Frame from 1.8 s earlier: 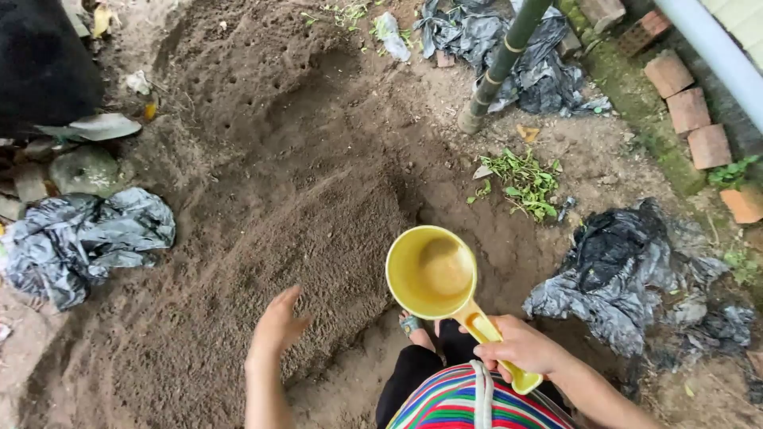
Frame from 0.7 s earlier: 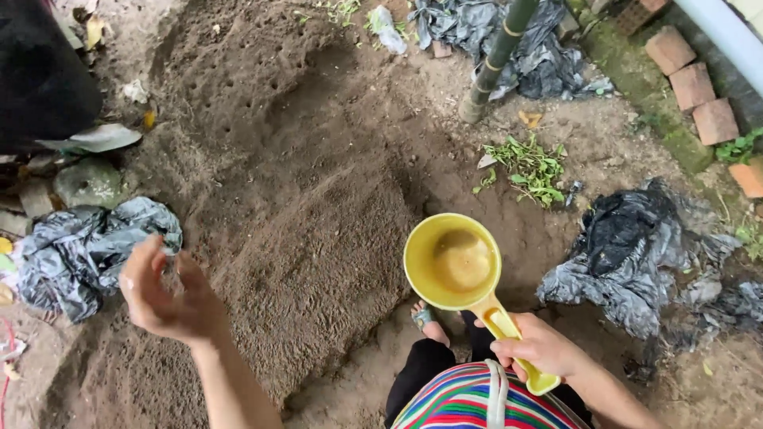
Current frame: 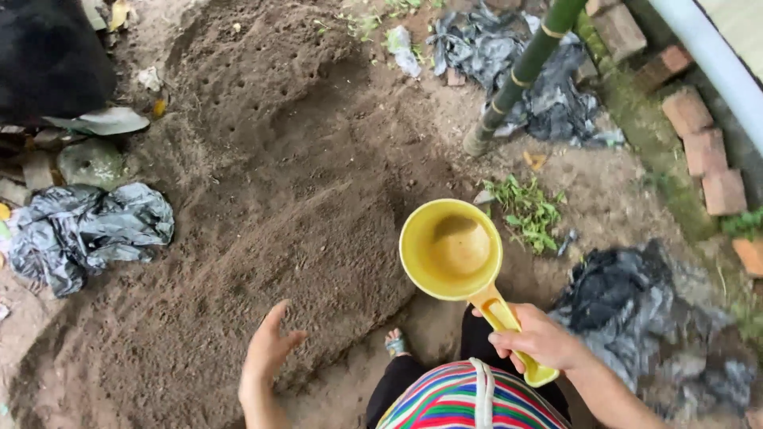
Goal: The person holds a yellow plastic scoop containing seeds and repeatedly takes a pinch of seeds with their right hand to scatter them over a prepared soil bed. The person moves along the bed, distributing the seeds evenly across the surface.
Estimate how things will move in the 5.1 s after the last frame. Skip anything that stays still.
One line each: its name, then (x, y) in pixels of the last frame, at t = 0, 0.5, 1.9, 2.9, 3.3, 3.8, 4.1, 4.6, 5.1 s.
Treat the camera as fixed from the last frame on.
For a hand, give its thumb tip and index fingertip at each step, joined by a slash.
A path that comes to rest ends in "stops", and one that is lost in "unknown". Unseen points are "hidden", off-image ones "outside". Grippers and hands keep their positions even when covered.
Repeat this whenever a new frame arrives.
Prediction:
yellow plastic scoop: (458, 263) (499, 209) (438, 120) (338, 86) (302, 49) (280, 53) (288, 62) (300, 73) (310, 80)
left hand: (303, 332)/(286, 302) (485, 205)/(483, 203) (274, 320)/(248, 321) (325, 96)/(331, 97) (240, 159)/(223, 170) (252, 263)/(242, 267) (310, 292)/(298, 305) (275, 96)/(274, 92) (232, 115)/(222, 111)
right hand: (492, 337)/(475, 316) (548, 261)/(553, 261) (497, 142)/(480, 147) (390, 74)/(385, 89) (354, 26)/(356, 20) (331, 21)/(327, 40) (337, 25)/(333, 43) (353, 40)/(349, 35) (363, 46)/(361, 46)

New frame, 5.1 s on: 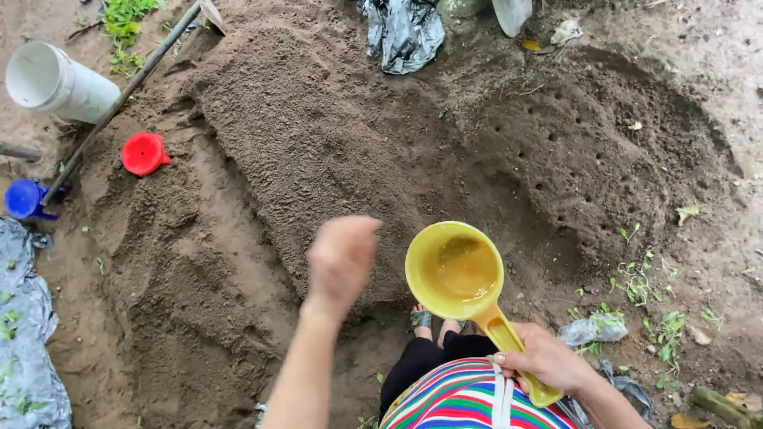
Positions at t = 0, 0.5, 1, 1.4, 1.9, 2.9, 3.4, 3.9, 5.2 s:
yellow plastic scoop: (463, 284) (470, 279) (480, 280) (481, 281) (476, 283) (482, 276) (473, 280) (468, 286) (493, 281)
left hand: (370, 234)/(374, 223) (278, 279)/(264, 260) (212, 294)/(211, 309) (189, 284)/(188, 288) (356, 262)/(347, 243) (208, 236)/(195, 232) (300, 272)/(283, 255) (460, 266)/(466, 262) (382, 282)/(373, 250)
right hand: (491, 358)/(496, 353) (495, 356)/(498, 350) (502, 356)/(514, 354) (508, 357)/(514, 353) (504, 356)/(515, 355) (508, 352)/(517, 350) (500, 357)/(502, 350) (489, 358)/(492, 352) (513, 360)/(518, 354)

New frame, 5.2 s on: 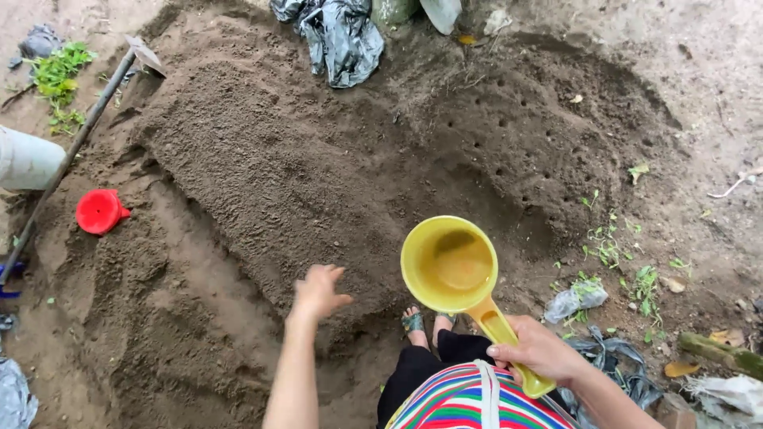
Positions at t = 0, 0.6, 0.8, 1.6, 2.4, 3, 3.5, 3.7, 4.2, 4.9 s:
yellow plastic scoop: (457, 278) (376, 249) (345, 253) (342, 295) (311, 418) (321, 370) (320, 362) (319, 378) (315, 393) (326, 318)
left hand: (353, 298)/(340, 268) (370, 279)/(336, 243) (340, 278)/(307, 251) (346, 318)/(304, 312) outside (326, 390)/(290, 384) (322, 386)/(289, 380) (321, 403)/(297, 395) (318, 417)/(295, 412) (323, 340)/(291, 331)
right hand: (488, 351)/(492, 344) (406, 325)/(397, 309) (403, 313)/(392, 289) (320, 270)/(311, 282) (283, 203)/(267, 204) (330, 351)/(321, 353) (240, 261)/(248, 277) (248, 202)/(229, 207) (272, 197)/(257, 201) (339, 305)/(344, 306)

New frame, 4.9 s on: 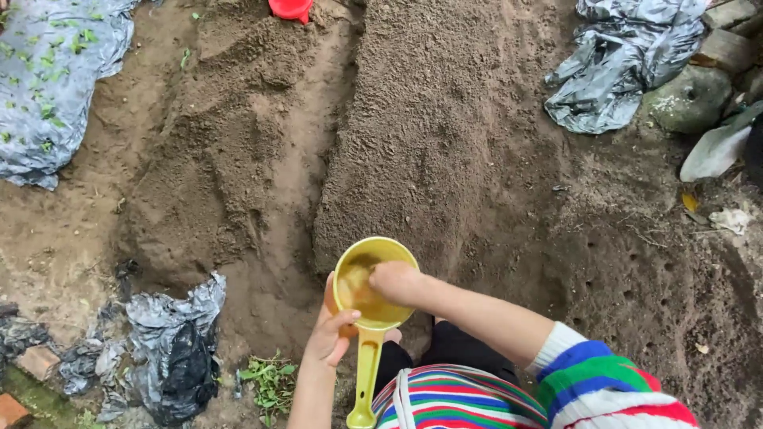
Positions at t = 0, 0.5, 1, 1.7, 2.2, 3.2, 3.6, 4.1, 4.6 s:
yellow plastic scoop: (374, 298) (346, 315) (340, 325) (371, 301) (337, 336) (343, 301) (269, 292) (243, 293) (285, 317)
left hand: (358, 315)/(340, 273) (332, 334)/(322, 301) (331, 343)/(317, 310) (368, 323)/(336, 281) (329, 356)/(313, 317) (326, 315)/(314, 276) (246, 306)/(243, 263) (224, 307)/(240, 266) (262, 330)/(279, 283)
right hand: (382, 286)/(383, 289) (491, 99)/(475, 91) (510, 148)/(498, 149) (380, 291)/(381, 291) (419, 249)/(404, 238) (341, 278)/(333, 276) (406, 211)/(395, 205) (315, 279)/(301, 259) (265, 299)/(246, 290)

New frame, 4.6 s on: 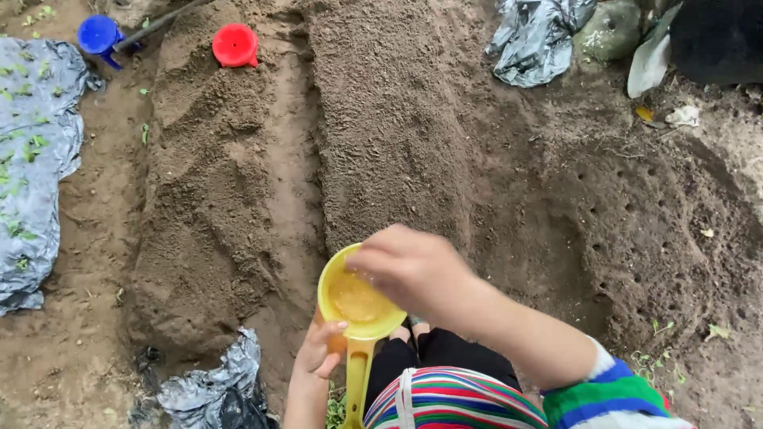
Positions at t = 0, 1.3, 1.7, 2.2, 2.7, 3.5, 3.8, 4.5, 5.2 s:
yellow plastic scoop: (362, 307) (351, 292) (334, 292) (295, 326) (322, 309) (310, 326) (284, 354) (334, 305) (322, 271)
left hand: (349, 324)/(344, 281) (337, 310)/(323, 278) (325, 303)/(329, 274) (284, 348)/(274, 317) (309, 325)/(303, 294) (298, 347)/(288, 321) (274, 377)/(266, 350) (324, 323)/(317, 301) (303, 286)/(302, 256)
right hand: (367, 269)/(349, 263) (348, 265)/(334, 260) (321, 277)/(307, 270) (352, 215)/(343, 210) (407, 212)/(396, 216) (318, 209)/(306, 205) (318, 231)/(304, 216) (338, 278)/(320, 271) (426, 155)/(423, 135)

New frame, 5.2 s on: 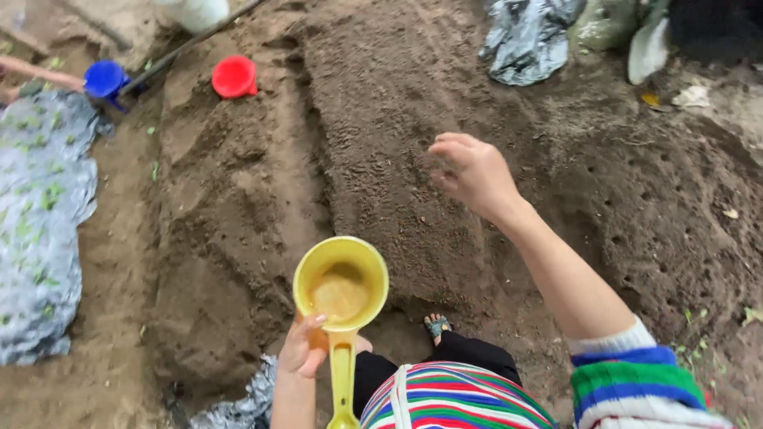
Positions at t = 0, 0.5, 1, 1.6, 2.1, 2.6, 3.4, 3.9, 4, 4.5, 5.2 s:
yellow plastic scoop: (341, 298) (272, 288) (255, 280) (184, 292) (164, 248) (187, 181) (180, 101) (207, 52) (213, 46) (208, 28) (205, 35)
left hand: (324, 315)/(320, 284) (255, 304)/(251, 266) (233, 295)/(237, 245) (159, 311)/(175, 275) (137, 259)/(153, 233) (155, 183)/(182, 157) (152, 99)/(177, 87) (179, 40)/(214, 28) (187, 35)/(225, 24) (180, 13)/(225, 7) (178, 25)/(212, 18)
right hand: (435, 173)/(430, 154) (454, 168)/(451, 153) (278, 286)/(288, 267) (291, 164)/(274, 163) (352, 194)/(364, 167) (217, 191)/(219, 194) (236, 4)/outside (252, 36)/(247, 17) (237, 45)/(238, 47) outside (323, 6)/outside

